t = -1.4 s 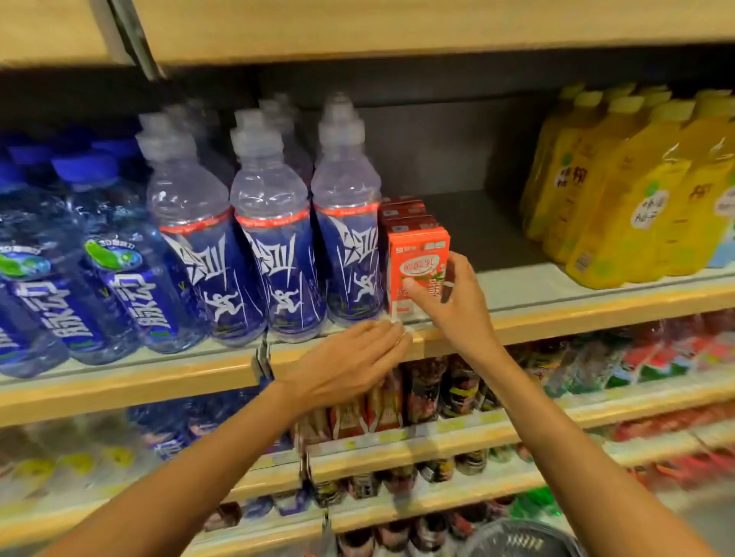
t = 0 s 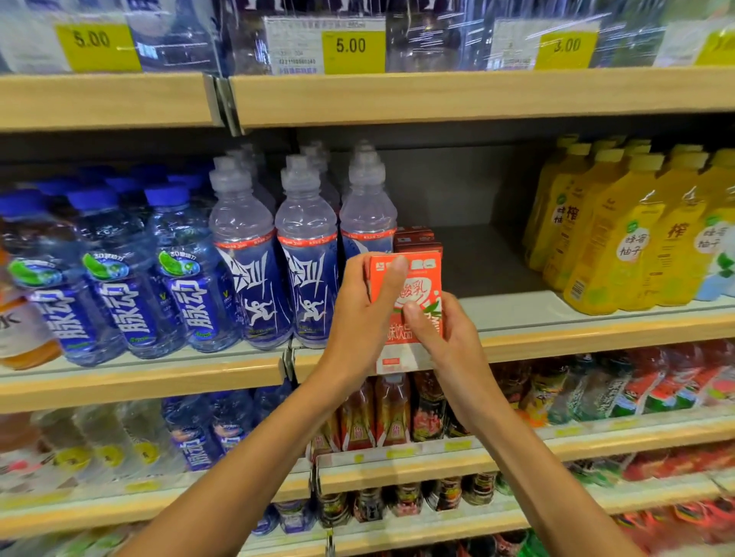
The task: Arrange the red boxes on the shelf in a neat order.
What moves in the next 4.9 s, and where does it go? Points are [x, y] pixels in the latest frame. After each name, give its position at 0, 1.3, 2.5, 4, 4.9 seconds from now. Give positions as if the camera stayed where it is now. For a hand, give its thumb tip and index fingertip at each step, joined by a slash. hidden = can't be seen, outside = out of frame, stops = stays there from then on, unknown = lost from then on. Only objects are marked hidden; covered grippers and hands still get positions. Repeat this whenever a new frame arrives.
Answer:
red drink carton: [405, 310] [410, 288] [434, 278] [521, 285] [486, 258]
left hand: [403, 264]/[397, 256] [418, 262]/[412, 250] [461, 264]/[399, 241] [469, 307]/[459, 282] [434, 360]/[446, 335]
right hand: [403, 308]/[404, 285] [387, 326]/[409, 290] [390, 317]/[420, 283] [500, 302]/[500, 288] [478, 274]/[486, 268]

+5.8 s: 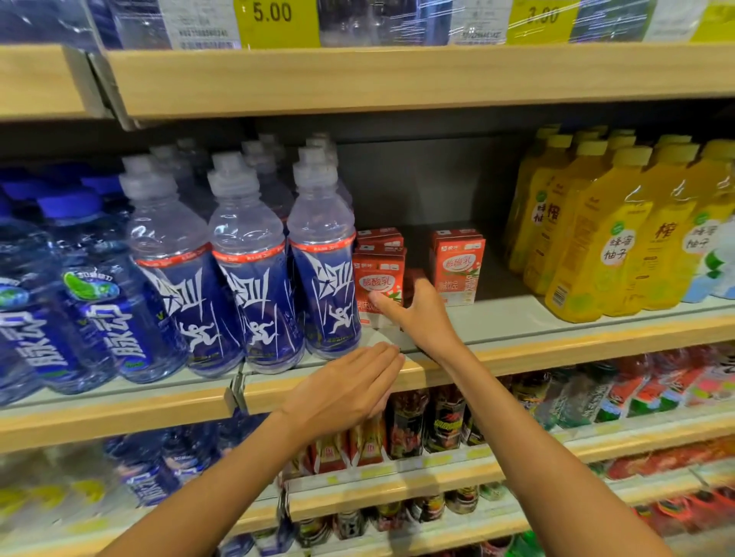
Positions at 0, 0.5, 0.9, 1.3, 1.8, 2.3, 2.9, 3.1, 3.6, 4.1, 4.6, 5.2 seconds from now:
red drink carton: [379, 287] [423, 277] [368, 346] [333, 347] [335, 341] [363, 341] [343, 350] [353, 347] [359, 341] [395, 329] [437, 330] [474, 292]
left hand: [389, 385]/[399, 352] [383, 368]/[387, 346] [374, 280]/[375, 265] [337, 277]/[350, 272] [367, 283]/[343, 266] [391, 305]/[380, 271] [357, 290]/[359, 282] [366, 292]/[358, 270] [391, 293]/[368, 266] [399, 285]/[405, 273] [447, 300]/[434, 274] [415, 374]/[407, 345]
right hand: [369, 295]/[387, 281] [417, 259]/[412, 261] [376, 313]/[358, 299] [330, 362]/[350, 324] [345, 358]/[368, 314] [338, 367]/[384, 315] [335, 375]/[347, 327] [342, 367]/[363, 325] [370, 352]/[381, 300] [390, 334]/[388, 311] [430, 336]/[429, 305] [461, 301]/[474, 281]

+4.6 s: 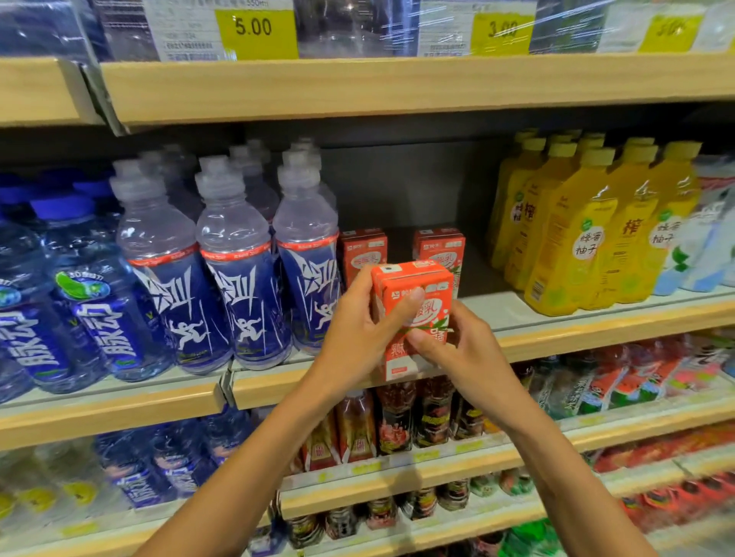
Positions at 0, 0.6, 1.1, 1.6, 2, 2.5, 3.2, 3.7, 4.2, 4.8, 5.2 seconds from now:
red drink carton: [412, 319] [455, 285] [446, 280] stops
red drink carton: [364, 253] [364, 253] [364, 253] [364, 253] [360, 262] [363, 268] [370, 300] [314, 340] [293, 328] [322, 318] [318, 320]
left hand: [422, 292]/[412, 269] [399, 367]/[393, 341] [387, 371]/[388, 346] [370, 376]/[379, 344] [369, 378]/[379, 345] [369, 380]/[378, 346] [340, 284]/[364, 291] [331, 282]/[345, 274] [341, 274]/[323, 266] [359, 276]/[334, 263] [333, 269]/[338, 256]
right hand: [409, 328]/[410, 299] [443, 296]/[456, 278] [456, 287]/[477, 269] [362, 284]/[369, 273] [359, 282]/[369, 264] [370, 285]/[379, 266] [388, 276]/[386, 268] [330, 340]/[343, 307] [331, 328]/[339, 295] [315, 346]/[357, 290] [330, 339]/[334, 307]

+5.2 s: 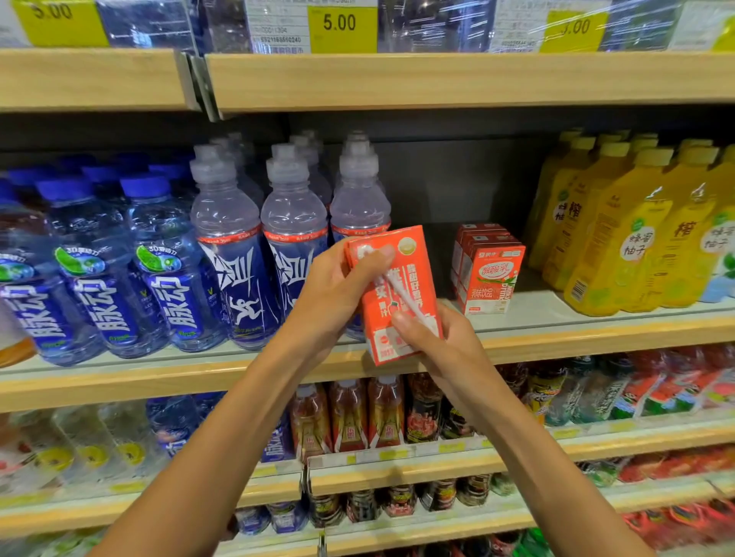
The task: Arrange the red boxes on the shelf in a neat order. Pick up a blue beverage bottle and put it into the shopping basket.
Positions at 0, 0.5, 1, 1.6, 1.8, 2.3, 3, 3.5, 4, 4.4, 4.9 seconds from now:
red drink carton: [395, 295] [409, 285] [407, 302] [422, 285] [431, 298] [520, 298] [500, 288] stops
blue sports drink bottle with white cap: [361, 232] [361, 232] [361, 232] [361, 232] [361, 232] [361, 232] [361, 232] [361, 232] [357, 244] [381, 249] [406, 298]
left hand: [396, 253]/[393, 243] [421, 258]/[393, 246] [416, 268]/[409, 244] [440, 267]/[412, 243] [448, 279]/[435, 250] [458, 338]/[454, 306] [444, 361]/[441, 335] [416, 360]/[420, 339] [344, 371]/[360, 347] [348, 371]/[357, 344] [369, 255]/[376, 243]
right hand: [392, 318]/[389, 290] [388, 312]/[413, 286] [402, 321]/[390, 290] [388, 325]/[429, 272] [435, 311]/[436, 279] [517, 305]/[525, 290] [499, 296]/[509, 280] [513, 298]/[529, 281] [342, 288]/[369, 269] [355, 283]/[383, 263] [382, 342]/[395, 314]

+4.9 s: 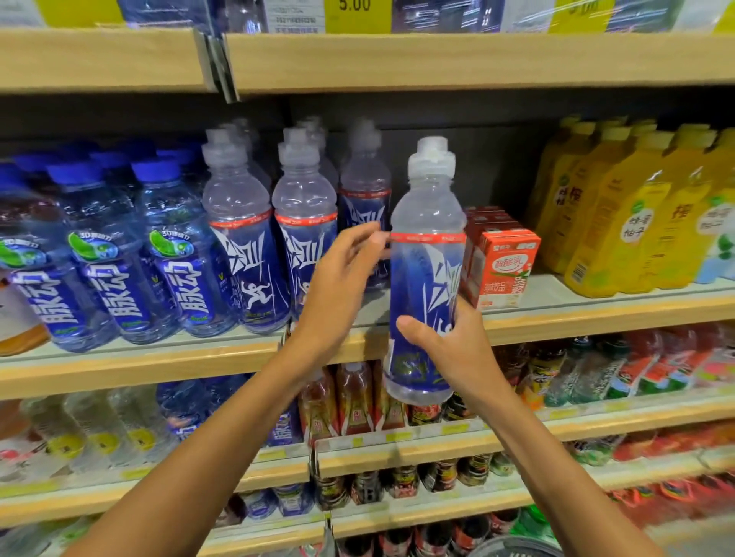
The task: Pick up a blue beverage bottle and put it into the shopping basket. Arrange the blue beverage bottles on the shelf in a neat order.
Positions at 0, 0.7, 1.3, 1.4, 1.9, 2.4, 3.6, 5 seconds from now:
blue sports drink bottle with white cap: [425, 273] [379, 284] [402, 286] [405, 287] [564, 359] outside outside hidden
left hand: [382, 236]/[387, 226] [382, 202]/[407, 191] [412, 232]/[397, 211] [413, 232]/[400, 211] [589, 367]/[570, 325] outside outside [424, 404]/[435, 410]
right hand: [395, 321]/[407, 295] [393, 336]/[337, 333] [369, 342]/[394, 310] [369, 343]/[395, 311] [498, 401]/[520, 374] outside outside [518, 386]/[504, 384]

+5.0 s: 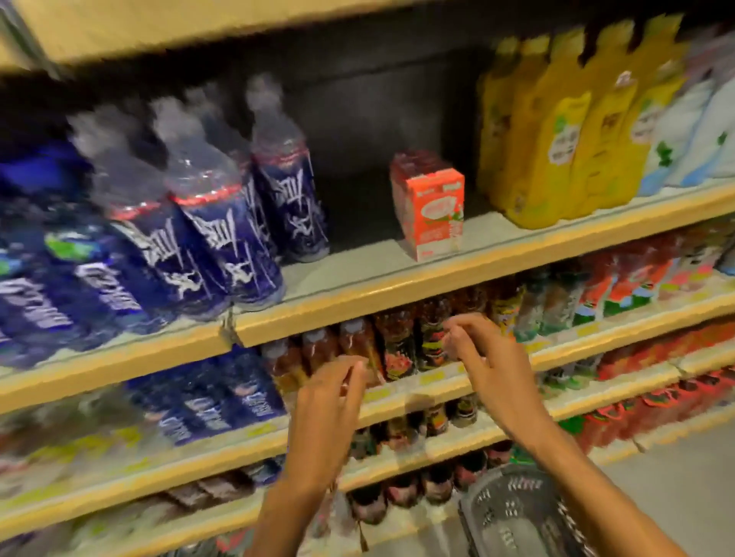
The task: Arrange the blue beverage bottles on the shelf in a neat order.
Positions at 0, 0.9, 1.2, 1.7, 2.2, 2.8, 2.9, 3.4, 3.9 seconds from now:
blue sports drink bottle with white cap: [287, 176] [288, 175] [307, 177] [305, 228] [268, 282] [285, 266] [290, 252] [270, 251] [273, 254]
left hand: [363, 362]/[377, 365] [316, 313]/[318, 288] [318, 314]/[320, 288] [254, 185]/[271, 177] [276, 211]/[278, 194] [254, 172]/[296, 186] [239, 178]/[273, 193] [288, 162]/[271, 160] [249, 148]/[296, 162]
right hand: [451, 329]/[438, 329] [281, 234]/[310, 203] [300, 231]/[317, 210] [298, 301]/[317, 252] [290, 345]/[298, 298] [302, 343]/[290, 321] [305, 332]/[305, 298] [294, 323]/[307, 275] [288, 339]/[290, 302]

